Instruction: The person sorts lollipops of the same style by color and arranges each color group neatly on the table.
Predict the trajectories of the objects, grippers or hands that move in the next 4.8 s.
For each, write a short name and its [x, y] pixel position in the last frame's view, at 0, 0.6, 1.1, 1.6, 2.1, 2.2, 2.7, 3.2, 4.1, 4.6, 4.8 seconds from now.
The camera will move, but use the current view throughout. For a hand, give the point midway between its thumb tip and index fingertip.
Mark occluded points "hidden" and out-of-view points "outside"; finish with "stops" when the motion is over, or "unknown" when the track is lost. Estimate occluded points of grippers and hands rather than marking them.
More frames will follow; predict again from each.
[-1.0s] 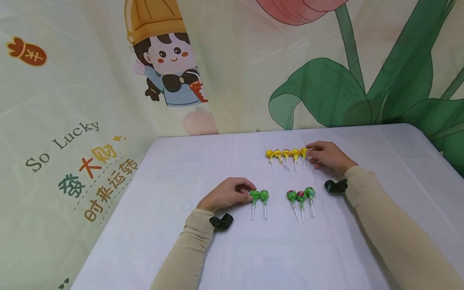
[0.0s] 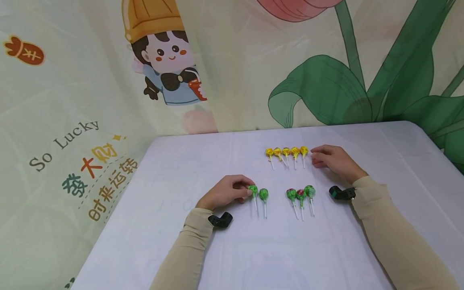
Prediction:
green lollipop: [253, 190] [249, 185] [249, 184] [249, 184] [249, 183] [249, 182] [251, 180] [257, 174] [266, 170] stops
left hand: [241, 189] [236, 183] [237, 182] [237, 181] [237, 180] [238, 179] [240, 177] [245, 172] [253, 168] stops
right hand: [297, 153] [296, 160] [297, 167] [297, 173] [299, 180] [299, 181] [298, 186] stops

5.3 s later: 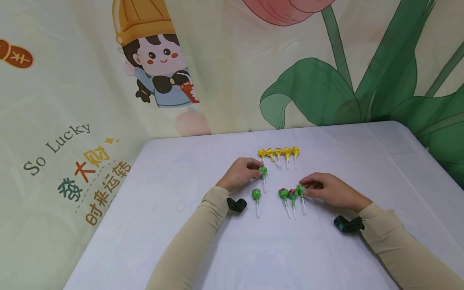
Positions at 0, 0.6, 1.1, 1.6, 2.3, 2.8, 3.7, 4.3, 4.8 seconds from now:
left hand: [251, 169] [252, 170] [252, 170] [252, 170] [250, 170] [245, 171] [243, 184] [244, 189] [243, 189]

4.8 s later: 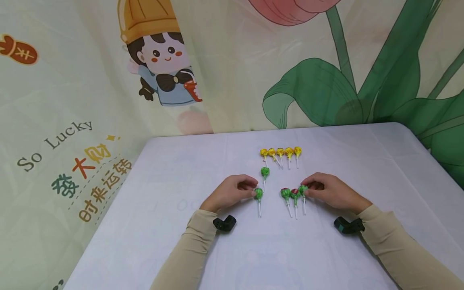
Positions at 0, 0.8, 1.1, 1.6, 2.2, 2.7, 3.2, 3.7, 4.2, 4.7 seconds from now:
green lollipop: [303, 190] [305, 189] [306, 187] [306, 183] [298, 169] [288, 162] [281, 162] [278, 163] [277, 167] [275, 171]
right hand: [290, 188] [292, 187] [292, 185] [291, 181] [283, 169] [274, 162] [268, 162] [266, 163] [264, 166] [262, 169]

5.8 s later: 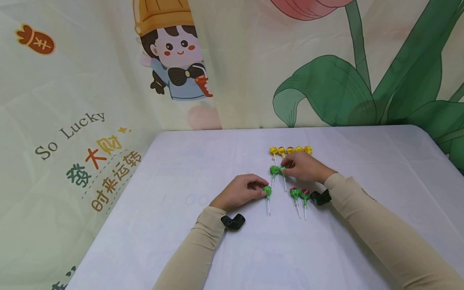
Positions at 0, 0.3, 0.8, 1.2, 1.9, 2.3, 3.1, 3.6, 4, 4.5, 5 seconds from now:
green lollipop: [267, 192] [267, 192] [267, 192] [267, 192] [267, 192] [266, 192] [266, 191] [267, 191] [266, 190] [263, 185] [263, 182]
right hand: [269, 169] [269, 168] [269, 169] [270, 165] [280, 166] [287, 170] [294, 182] [292, 187] stops

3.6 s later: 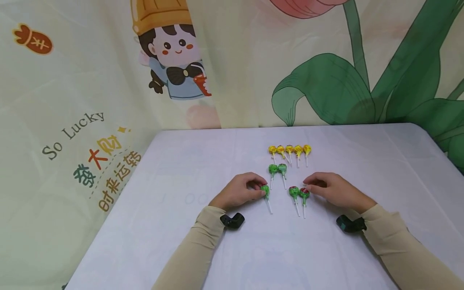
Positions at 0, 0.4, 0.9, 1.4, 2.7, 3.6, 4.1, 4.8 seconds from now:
green lollipop: [265, 190] [264, 189] [262, 184] [261, 181] [272, 170] [285, 162] [289, 161] [291, 163]
left hand: [253, 188] [253, 186] [251, 182] [252, 178] [263, 168] [274, 160] [278, 160] [280, 161]

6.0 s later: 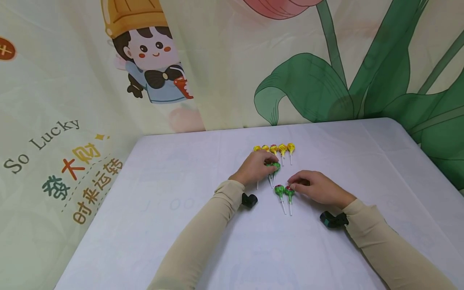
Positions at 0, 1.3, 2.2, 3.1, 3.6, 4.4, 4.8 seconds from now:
left hand: [265, 165] [247, 161] [255, 173] [263, 184] [267, 189] stops

